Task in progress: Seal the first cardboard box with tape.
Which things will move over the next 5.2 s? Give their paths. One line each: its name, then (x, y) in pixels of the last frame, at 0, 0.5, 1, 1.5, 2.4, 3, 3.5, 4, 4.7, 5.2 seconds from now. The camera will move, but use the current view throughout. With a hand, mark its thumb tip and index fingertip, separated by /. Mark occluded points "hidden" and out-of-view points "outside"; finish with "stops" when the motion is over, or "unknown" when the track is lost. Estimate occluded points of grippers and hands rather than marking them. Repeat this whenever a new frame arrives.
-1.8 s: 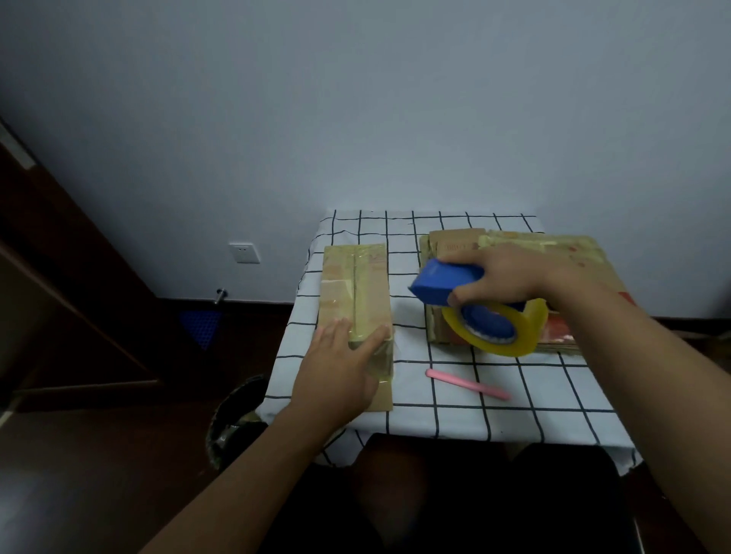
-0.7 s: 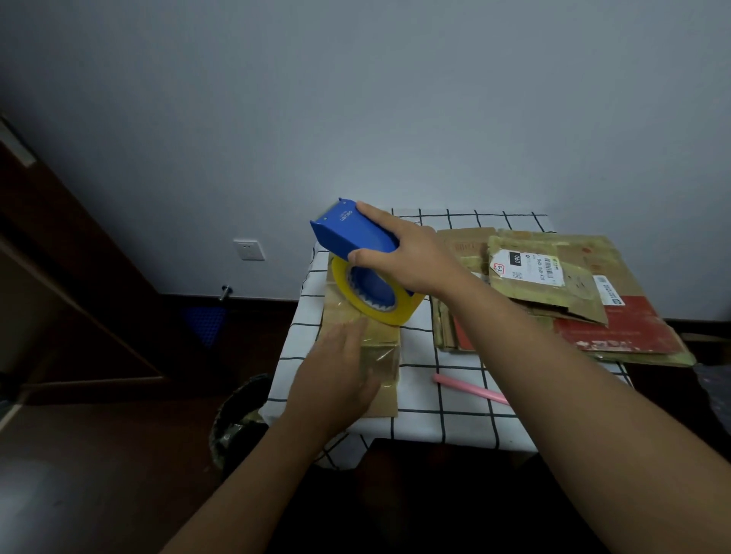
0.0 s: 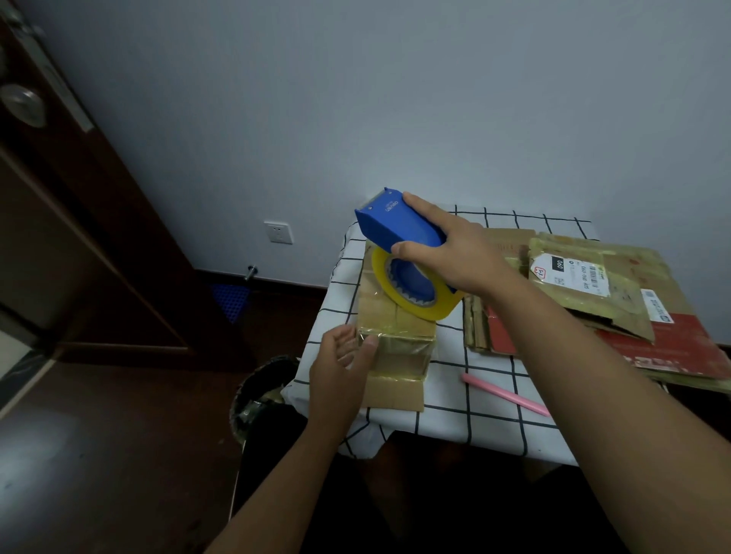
left hand: (372, 339)/(356, 326) (372, 338)/(366, 321) (373, 341)/(362, 320) (354, 342)/(356, 339) (369, 344)/(363, 326) (418, 346)/(398, 337) (433, 345)/(412, 339) (433, 337)/(410, 339) (435, 335)/(418, 336) (411, 346)/(397, 336)

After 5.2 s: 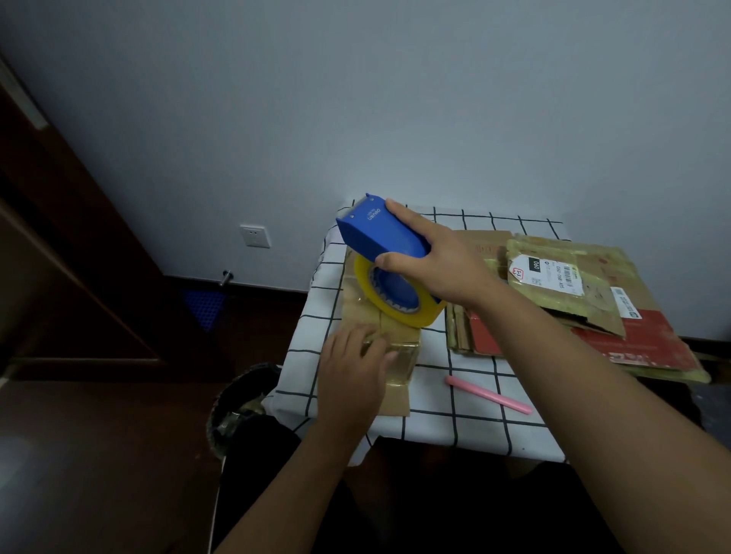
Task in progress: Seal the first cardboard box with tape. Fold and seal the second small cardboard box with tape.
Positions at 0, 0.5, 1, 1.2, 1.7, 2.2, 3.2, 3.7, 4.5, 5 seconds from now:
narrow brown cardboard box: (379, 331) (379, 331) (379, 331) (379, 331) (379, 331) (379, 331) (259, 239) (337, 258) (366, 237) (367, 262)
blue tape dispenser with yellow tape roll: (391, 259) (393, 260) (394, 261) (394, 261) (390, 261) (399, 258) (429, 360) (413, 383) (424, 381) (424, 381)
left hand: (396, 351)/(383, 341) (367, 345)/(368, 336) (346, 344)/(351, 343) (359, 350)/(360, 336) (388, 345)/(386, 343) (396, 353)/(390, 341) (195, 253)/(190, 235) (244, 283)/(262, 276) (269, 253)/(306, 271) (298, 271)/(292, 286)
right hand: (379, 254)/(389, 198) (378, 253)/(388, 198) (379, 252)/(387, 197) (379, 251)/(387, 197) (376, 254)/(385, 198) (391, 252)/(405, 193) (400, 374)/(414, 312) (405, 346)/(413, 338) (449, 266)/(441, 257) (449, 254)/(446, 264)

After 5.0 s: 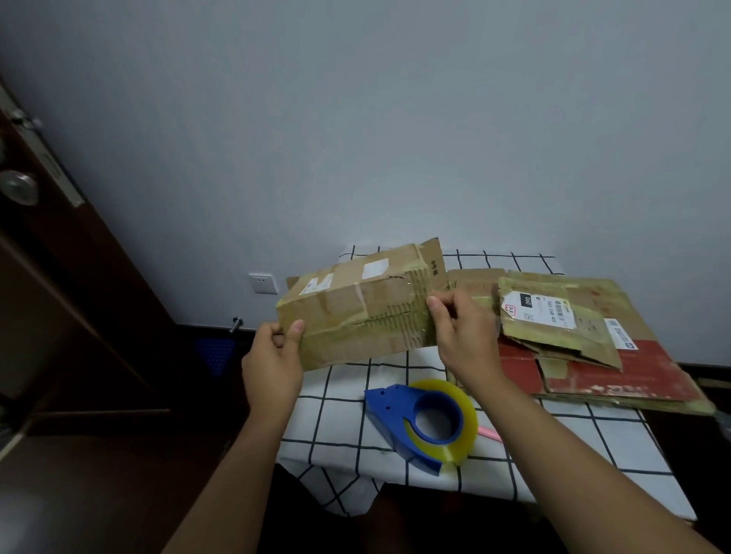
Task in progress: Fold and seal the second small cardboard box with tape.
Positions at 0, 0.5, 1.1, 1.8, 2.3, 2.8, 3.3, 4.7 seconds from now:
narrow brown cardboard box: (360, 308) (362, 302) (376, 262) (357, 282) (356, 280) (354, 279) (358, 279) (362, 243)
left hand: (297, 320)/(292, 333) (297, 338)/(295, 346) (345, 287)/(324, 261) (345, 264)/(320, 263) (327, 275)/(333, 284) (320, 283)/(326, 292) (315, 287)/(328, 289) (333, 261)/(312, 244)
right hand: (434, 298)/(433, 307) (437, 278)/(436, 265) (401, 285)/(399, 274) (401, 281)/(395, 279) (356, 290)/(370, 283) (404, 271)/(402, 278) (400, 290)/(393, 291) (379, 266)/(402, 254)

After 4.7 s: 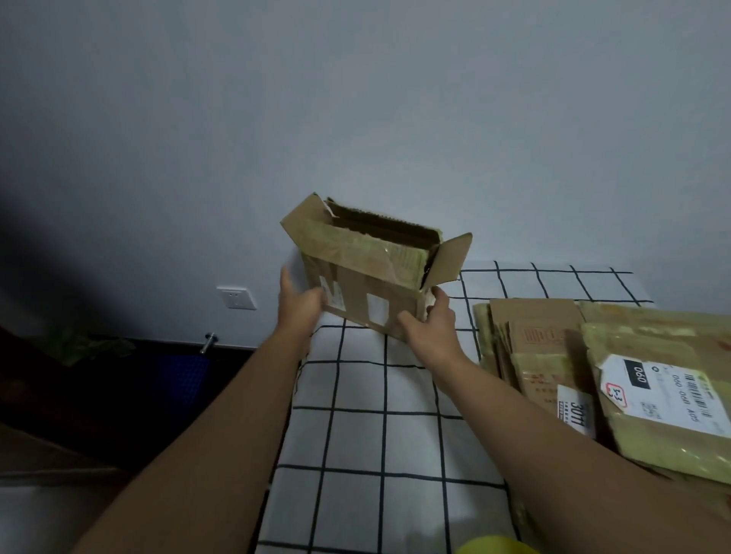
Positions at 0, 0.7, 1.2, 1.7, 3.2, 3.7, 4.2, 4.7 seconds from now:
narrow brown cardboard box: (368, 268) (445, 241) (463, 242) stops
small cardboard box with white shipping label: (668, 404) (668, 404) (668, 404) (668, 404) (425, 435) (386, 447) (376, 423) (326, 386)
left hand: (324, 295)/(291, 266) (403, 289)/(388, 247) (421, 298)/(399, 253) (522, 319)/(511, 282) outside/(363, 523) outside/(238, 502) outside/(309, 464) (307, 473)/(300, 431)
right hand: (395, 311)/(427, 283) (486, 260)/(500, 255) (508, 255)/(519, 255) (553, 281)/(540, 275) outside/(544, 490) outside/(477, 459) (392, 525)/(431, 417) (419, 456)/(444, 373)

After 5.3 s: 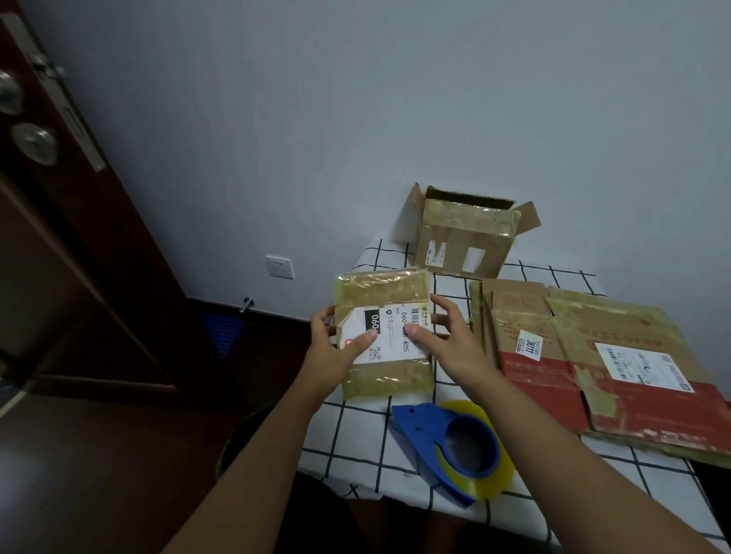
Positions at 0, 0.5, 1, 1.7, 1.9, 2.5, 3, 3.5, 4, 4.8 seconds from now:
blue tape dispenser with yellow tape roll: (453, 449) (453, 449) (453, 449) (453, 449) (453, 449) (453, 449) (453, 449) (453, 449) (444, 436) (499, 323)
small cardboard box with white shipping label: (384, 332) (396, 311) (390, 330) (390, 333) (391, 334) (392, 333) (391, 337) (396, 345) (386, 345) (425, 363)
left hand: (377, 333)/(339, 307) (331, 316)/(354, 314) (347, 329)/(352, 321) (373, 330)/(372, 321) (369, 327)/(367, 319) (373, 326)/(367, 281) (377, 339)/(370, 305) (373, 347)/(380, 317) (362, 349)/(363, 318) (398, 360)/(406, 328)
right hand: (408, 325)/(428, 295) (449, 336)/(427, 320) (433, 341)/(424, 320) (418, 330)/(415, 315) (414, 324)/(413, 320) (407, 323)/(429, 282) (407, 341)/(419, 308) (416, 352)/(430, 306) (427, 488)/(451, 453) (533, 360)/(521, 340)

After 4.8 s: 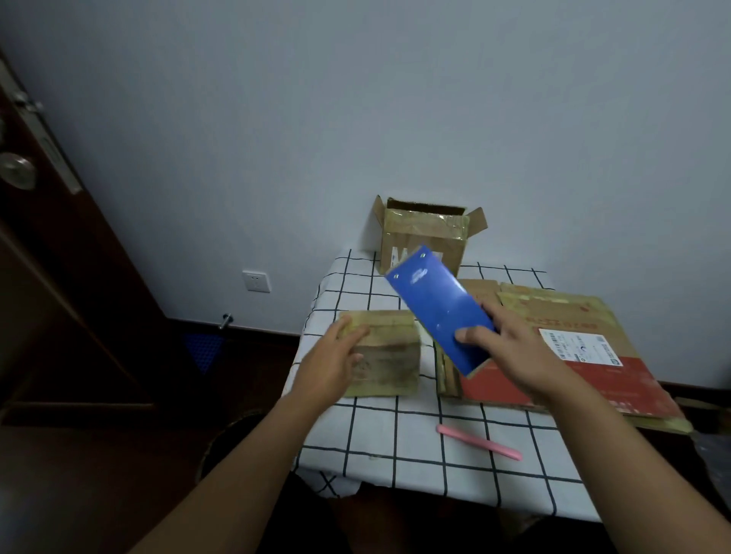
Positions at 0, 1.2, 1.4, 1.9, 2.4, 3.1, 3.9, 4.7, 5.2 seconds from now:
blue tape dispenser with yellow tape roll: (442, 311) (416, 301) (422, 297) (428, 294) (414, 309) (403, 322) (401, 323) (432, 339) (429, 344)
small cardboard box with white shipping label: (380, 352) (384, 374) (384, 369) (362, 366) (379, 383) stops
left hand: (358, 352)/(364, 323) (357, 371)/(370, 340) (356, 373)/(370, 340) (332, 367)/(340, 342) (342, 392)/(365, 355) (342, 314)/(351, 312) (356, 321)/(364, 319) (356, 325)/(361, 341) (350, 328)/(351, 343)
right hand: (455, 332)/(449, 319) (414, 302)/(427, 251) (421, 298)/(437, 249) (425, 299)/(444, 249) (414, 314)/(428, 263) (407, 335)/(407, 282) (405, 334)/(399, 280) (430, 342)/(416, 297) (428, 349)/(405, 306)

